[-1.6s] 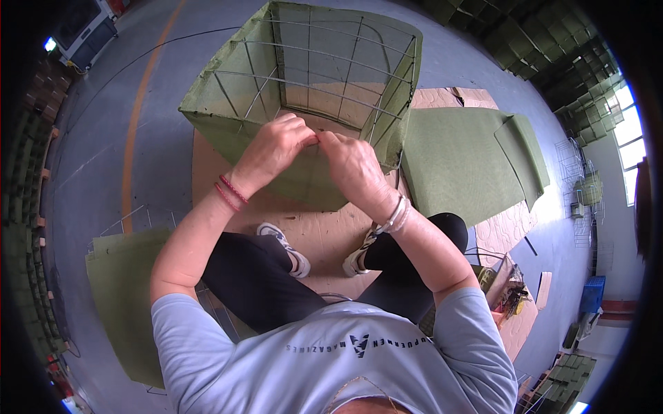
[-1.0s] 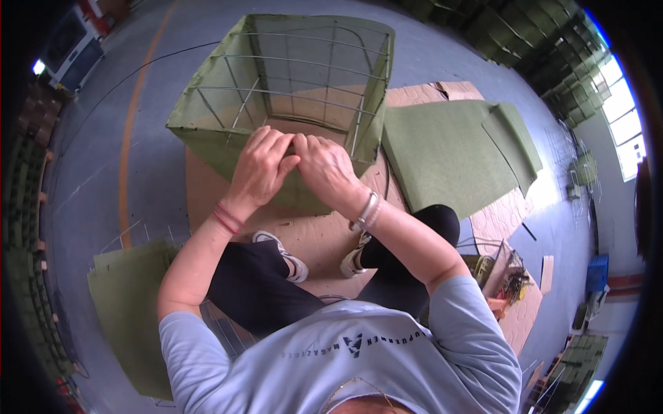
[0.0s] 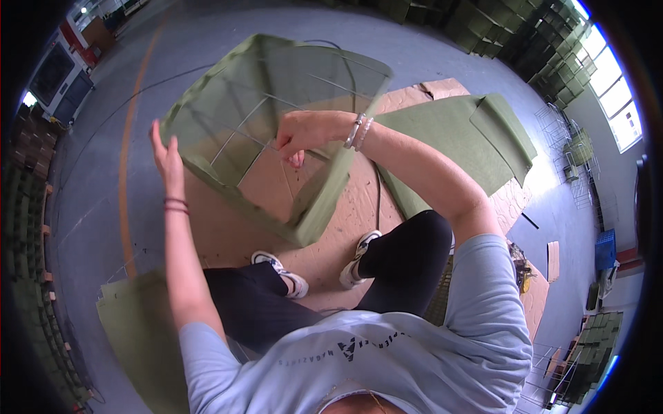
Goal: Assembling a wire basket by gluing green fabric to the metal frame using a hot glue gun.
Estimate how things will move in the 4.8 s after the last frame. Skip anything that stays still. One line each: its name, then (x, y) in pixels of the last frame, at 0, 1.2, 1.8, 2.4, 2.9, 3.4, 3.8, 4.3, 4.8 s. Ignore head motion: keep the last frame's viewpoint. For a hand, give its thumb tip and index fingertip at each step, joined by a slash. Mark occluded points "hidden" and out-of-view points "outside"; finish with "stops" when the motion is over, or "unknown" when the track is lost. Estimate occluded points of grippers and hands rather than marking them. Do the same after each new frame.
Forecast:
wire basket covered in green fabric: (275, 135) (293, 163) (292, 160) (295, 169) (292, 163) (290, 164) (299, 159) stops
left hand: (175, 132)/(160, 117) (276, 221)/(270, 213) (284, 246)/(282, 227) (263, 233)/(267, 219) (274, 241)/(273, 234) (252, 257)/(250, 246) (255, 246)/(254, 233) (279, 238)/(278, 228) (294, 232)/(297, 217)
right hand: (281, 152)/(290, 159) (294, 212)/(294, 206) (323, 239)/(308, 219) (312, 207)/(304, 192) (302, 242)/(292, 230) (288, 257)/(267, 234) (282, 248)/(268, 235) (338, 215)/(328, 203) (321, 222)/(310, 210)

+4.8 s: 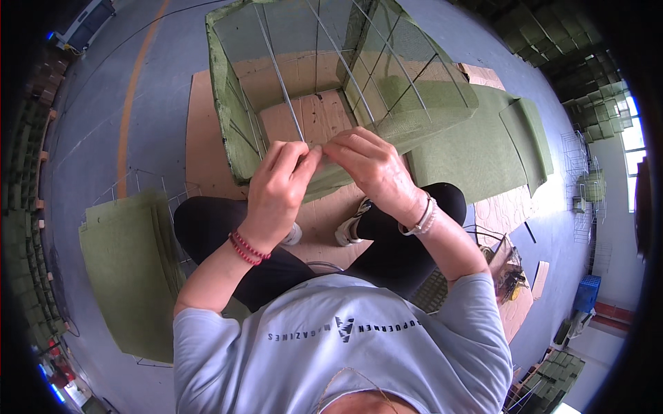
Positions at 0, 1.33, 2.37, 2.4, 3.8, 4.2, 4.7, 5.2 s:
wire basket covered in green fabric: (331, 91) (320, 86) (328, 82) (330, 81) (357, 83) (356, 82) (357, 80) (356, 72)
left hand: (306, 169)/(314, 152) (263, 177)/(260, 168) (238, 134)/(232, 125) (241, 131)/(233, 126) (202, 49)/(194, 56) (205, 53)/(185, 80) (215, 82)/(192, 97) (204, 50)/(191, 59)
right hand: (339, 164)/(330, 147) (319, 166)/(313, 144) (315, 164)/(320, 148) (316, 165)/(321, 148) (308, 169)/(313, 151) stops

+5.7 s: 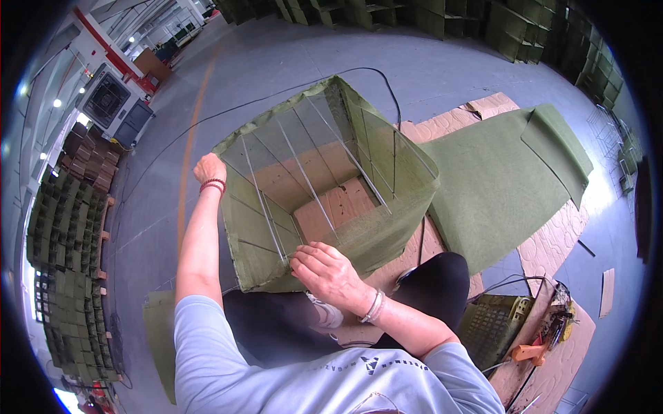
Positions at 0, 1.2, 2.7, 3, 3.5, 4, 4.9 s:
wire basket covered in green fabric: (323, 186) (327, 180) (312, 160) (312, 157) (304, 169) (287, 216) (293, 228)
orange hot glue gun: (541, 345) (541, 345) (538, 337) (556, 354) (573, 284) (369, 289) (346, 303)
left hand: (213, 160)/(211, 164) (249, 117)/(255, 119) (244, 99)/(251, 97) (257, 97)/(265, 95) (257, 107)/(264, 103) (221, 124)/(230, 122) (250, 117)/(259, 118)
right hand: (297, 274)/(294, 263) (297, 276)/(301, 269) (530, 329)/(531, 331) (546, 341)/(552, 339) (552, 297)/(566, 265) (369, 310)/(364, 292) (339, 328)/(342, 318)

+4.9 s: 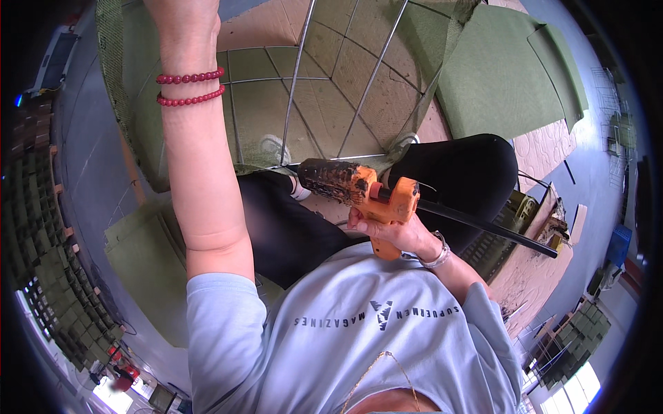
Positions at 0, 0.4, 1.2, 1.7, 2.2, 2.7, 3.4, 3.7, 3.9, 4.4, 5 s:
orange hot glue gun: (368, 197) (360, 198) (362, 194) (357, 193) (381, 191) (378, 194) (394, 196) (405, 197) (407, 198) (394, 198) (408, 198)
right hand: (354, 227)/(353, 212) (346, 230)/(347, 221) (348, 226)/(349, 217) (344, 226)/(347, 215) (364, 223)/(365, 211) (359, 226)/(361, 214) (376, 223)/(375, 210) (387, 221)/(386, 209) (387, 222)/(387, 211) (376, 225)/(377, 215) (390, 219)/(392, 212)

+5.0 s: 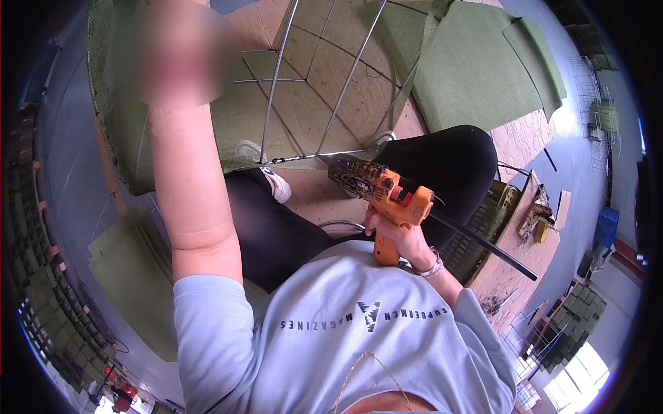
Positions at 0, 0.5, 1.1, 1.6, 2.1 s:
orange hot glue gun: (385, 194) (381, 196) (394, 197) (395, 195) (405, 192)
right hand: (370, 217)/(371, 210) (364, 220)/(366, 213) (375, 221)/(374, 211) (377, 219)/(377, 205) (389, 210)/(388, 199)

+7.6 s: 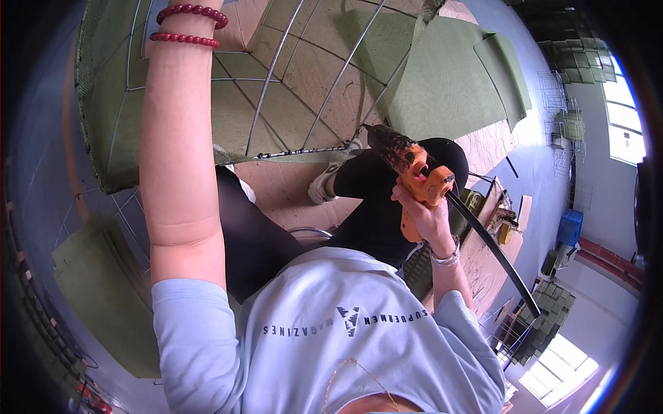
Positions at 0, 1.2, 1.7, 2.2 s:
orange hot glue gun: (412, 168) (427, 155) (433, 146) (432, 140)
right hand: (396, 192)/(395, 181) (409, 179)/(412, 167) (413, 170)/(415, 158) (413, 163)/(415, 154)

